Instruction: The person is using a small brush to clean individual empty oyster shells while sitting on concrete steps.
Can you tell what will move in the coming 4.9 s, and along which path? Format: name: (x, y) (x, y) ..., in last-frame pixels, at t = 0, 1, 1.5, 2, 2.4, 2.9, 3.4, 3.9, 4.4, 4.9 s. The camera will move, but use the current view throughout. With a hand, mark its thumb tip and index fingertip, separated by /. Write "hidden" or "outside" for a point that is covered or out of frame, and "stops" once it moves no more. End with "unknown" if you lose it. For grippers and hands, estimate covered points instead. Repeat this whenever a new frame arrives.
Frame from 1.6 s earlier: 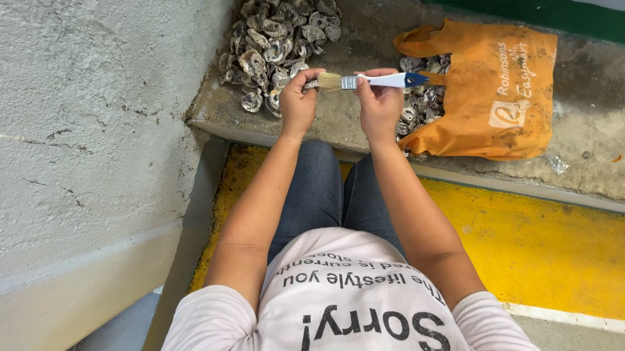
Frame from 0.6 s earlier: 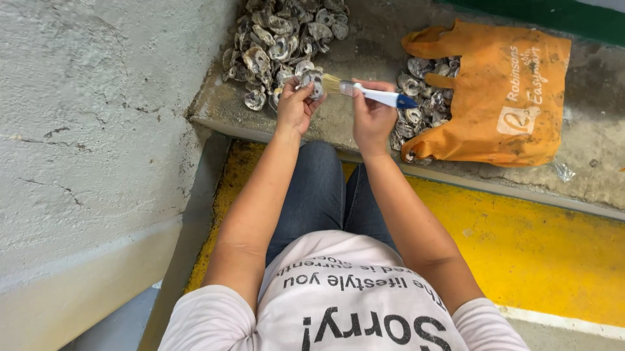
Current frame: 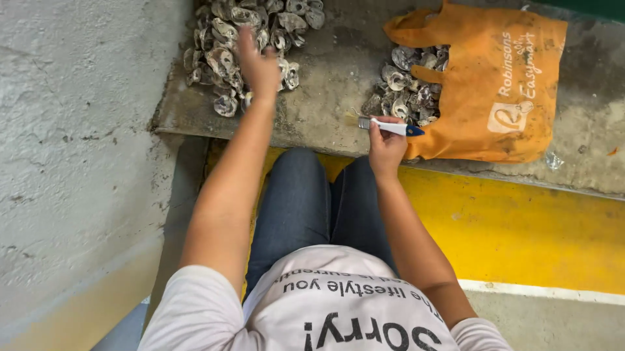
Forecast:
white and blue paintbrush: (385, 126) (382, 95) (364, 99) (359, 101) (355, 94) (368, 93) (361, 80) (353, 84) (369, 83) (348, 87)
grey and cream oyster shell: hidden (339, 87) (315, 92) (318, 90) (313, 86) (316, 86) (320, 80) stops
left hand: (267, 44)/(247, 24) (332, 94)/(332, 87) (313, 100)/(310, 90) (315, 97)/(314, 81) (312, 92)/(311, 78) (313, 92)/(309, 81) (316, 85)/(313, 75) (309, 78)/(310, 76) (308, 82)/(313, 71) (309, 81)/(315, 73)
right hand: (373, 121)/(379, 120) (372, 92)/(380, 88) (355, 96)/(361, 93) (347, 98)/(355, 94) (345, 93)/(353, 88) (356, 90)/(363, 86) (352, 79)/(359, 75) (340, 82)/(346, 77) (356, 81)/(364, 75) (336, 86)/(342, 82)

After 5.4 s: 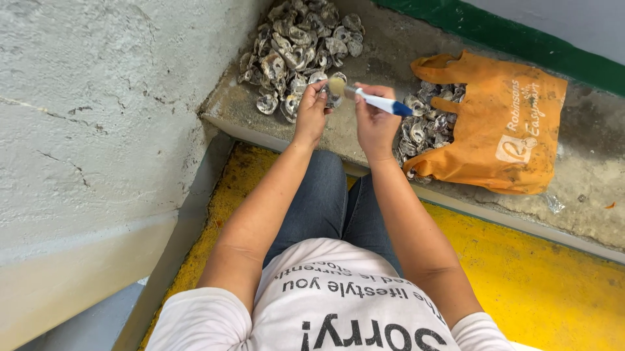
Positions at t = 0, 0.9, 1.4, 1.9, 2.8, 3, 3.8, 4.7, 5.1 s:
white and blue paintbrush: (369, 98) (380, 61) (385, 83) (357, 93) (360, 98) (373, 89) (364, 100) stops
grey and cream oyster shell: (334, 90) (322, 86) (318, 84) (312, 75) (321, 83) (320, 93) (317, 100) (321, 91) (320, 94)
left hand: (323, 93)/(328, 82) (321, 90)/(326, 84) (314, 88)/(314, 67) (296, 74)/(322, 71) (305, 84)/(321, 83) (308, 89)/(317, 85) (316, 98)/(318, 94) (322, 99)/(315, 85) (320, 102)/(314, 90)
right hand: (357, 97)/(366, 92) (364, 59)/(374, 55) (375, 78)/(383, 75) (341, 93)/(349, 87) (347, 96)/(355, 91) (360, 85)/(366, 81) (352, 98)/(360, 95) (355, 96)/(362, 94) (354, 93)/(363, 90)

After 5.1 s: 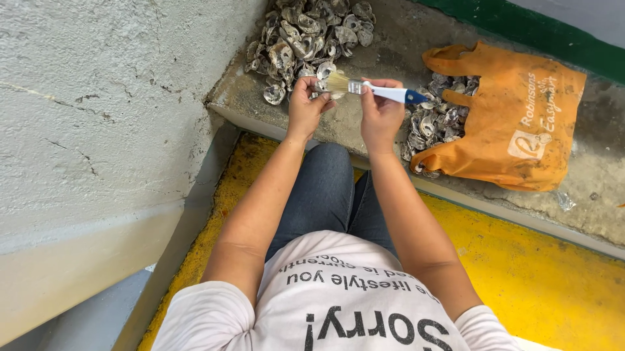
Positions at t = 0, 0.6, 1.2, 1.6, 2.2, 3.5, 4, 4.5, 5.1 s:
white and blue paintbrush: (376, 91) (381, 94) (390, 91) (372, 95) (376, 91) (366, 96) (382, 92) (384, 87) (380, 97)
left hand: (328, 95)/(322, 83) (331, 89)/(324, 78) (330, 92)/(327, 76) (333, 93)/(328, 80) (327, 94)/(320, 84) (330, 89)/(325, 78) (330, 91)/(323, 78) (326, 89)/(318, 83) (323, 81)/(318, 73)
right hand: (364, 87)/(373, 84) (366, 89)/(375, 87) (376, 85)/(385, 82) (359, 92)/(368, 88) (362, 88)/(370, 85) (352, 93)/(359, 88) (368, 86)/(375, 83) (371, 81)/(379, 78) (367, 92)/(373, 89)

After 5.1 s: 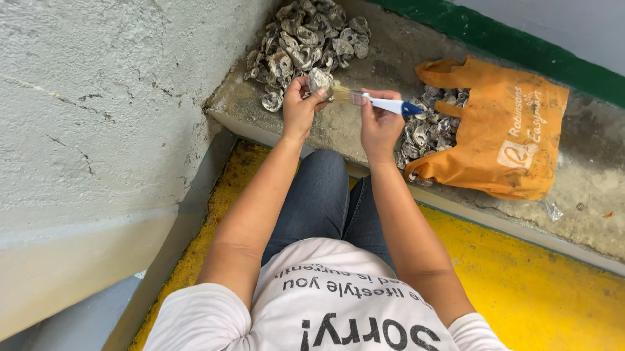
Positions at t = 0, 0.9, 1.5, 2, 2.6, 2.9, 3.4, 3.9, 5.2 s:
white and blue paintbrush: (377, 102) (383, 100) (370, 101) (371, 100) (369, 101) (372, 99) (381, 98) (377, 99) (368, 112)
grey and cream oyster shell: (320, 84) (321, 88) (321, 88) (323, 91) (320, 94) (320, 94) (326, 94) (323, 96) (322, 89)
left hand: (322, 88)/(316, 80) (323, 93)/(317, 81) (325, 91)/(323, 77) (331, 97)/(321, 86) (327, 102)/(318, 91) (326, 103)/(325, 89) (327, 101)/(326, 86) (325, 103)/(323, 92) (317, 87)/(319, 82)
right hand: (364, 98)/(370, 95) (371, 95)/(379, 93) (358, 98)/(364, 95) (360, 96)/(369, 94) (359, 96)/(367, 94) (361, 95)/(369, 93) (368, 93)/(376, 92) (366, 94)/(373, 92) (356, 109)/(364, 105)

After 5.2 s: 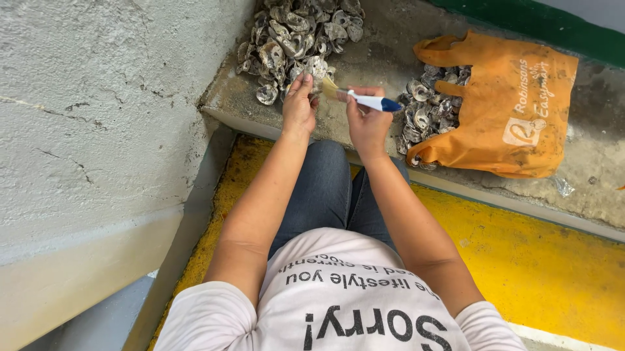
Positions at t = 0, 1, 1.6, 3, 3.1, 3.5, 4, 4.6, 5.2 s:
white and blue paintbrush: (361, 99) (369, 87) (359, 88) (370, 86) (366, 89) (363, 86) (379, 85) (362, 96) (364, 94)
left hand: (309, 76)/(310, 70) (321, 89)/(314, 71) (323, 93)/(315, 74) (308, 79)/(317, 66) (299, 70)/(320, 73) (322, 83)/(323, 79) (319, 83)/(312, 77) (314, 82)/(313, 77) (318, 88)/(314, 85)
right hand: (348, 97)/(357, 92) (358, 83)/(366, 80) (345, 85)/(354, 82) (356, 83)/(364, 80) (351, 85)/(360, 80) (350, 83)/(359, 79) (367, 79)/(376, 77) (349, 93)/(356, 89) (351, 92)/(360, 88)

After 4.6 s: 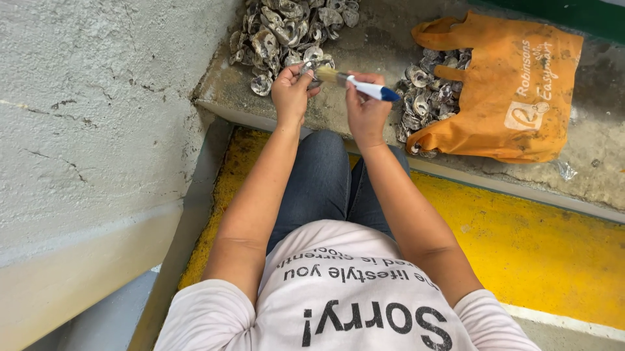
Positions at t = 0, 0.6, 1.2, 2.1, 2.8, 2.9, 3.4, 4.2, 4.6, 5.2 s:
white and blue paintbrush: (359, 86) (361, 84) (364, 82) (383, 67) (385, 71) (374, 73) (371, 80) (383, 68) (371, 77) (379, 79)
left hand: (310, 73)/(309, 67) (315, 79)/(310, 77) (316, 79)/(310, 73) (311, 77)/(314, 66) (316, 79)/(317, 67) (318, 80)/(318, 70) (316, 77)/(310, 59) (317, 77)/(314, 64) (296, 60)/(321, 51) (302, 66)/(321, 59)
right hand: (346, 83)/(353, 79) (348, 83)/(357, 78) (350, 77)/(359, 72) (369, 62)/(379, 59) (369, 66)/(378, 64) (359, 68)/(369, 66) (359, 76)/(366, 74) (368, 64)/(376, 60) (356, 73)/(365, 69) (367, 76)/(377, 71)

